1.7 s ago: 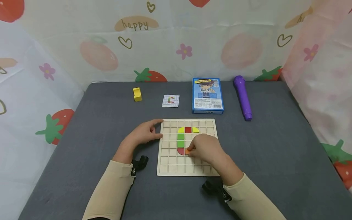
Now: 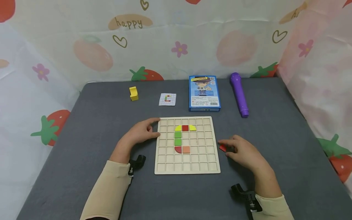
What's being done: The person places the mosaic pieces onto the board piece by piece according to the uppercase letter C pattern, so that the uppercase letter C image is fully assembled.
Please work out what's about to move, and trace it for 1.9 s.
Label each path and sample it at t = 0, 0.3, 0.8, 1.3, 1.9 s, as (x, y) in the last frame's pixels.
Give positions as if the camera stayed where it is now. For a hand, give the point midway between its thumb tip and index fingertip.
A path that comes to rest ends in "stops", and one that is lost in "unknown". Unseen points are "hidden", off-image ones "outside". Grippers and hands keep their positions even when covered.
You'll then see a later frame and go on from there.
red quarter-circle mosaic tile: (223, 149) (223, 150) (224, 147) (197, 152) (193, 150)
right hand: (217, 145) (218, 145) (216, 146) (192, 151) (190, 149)

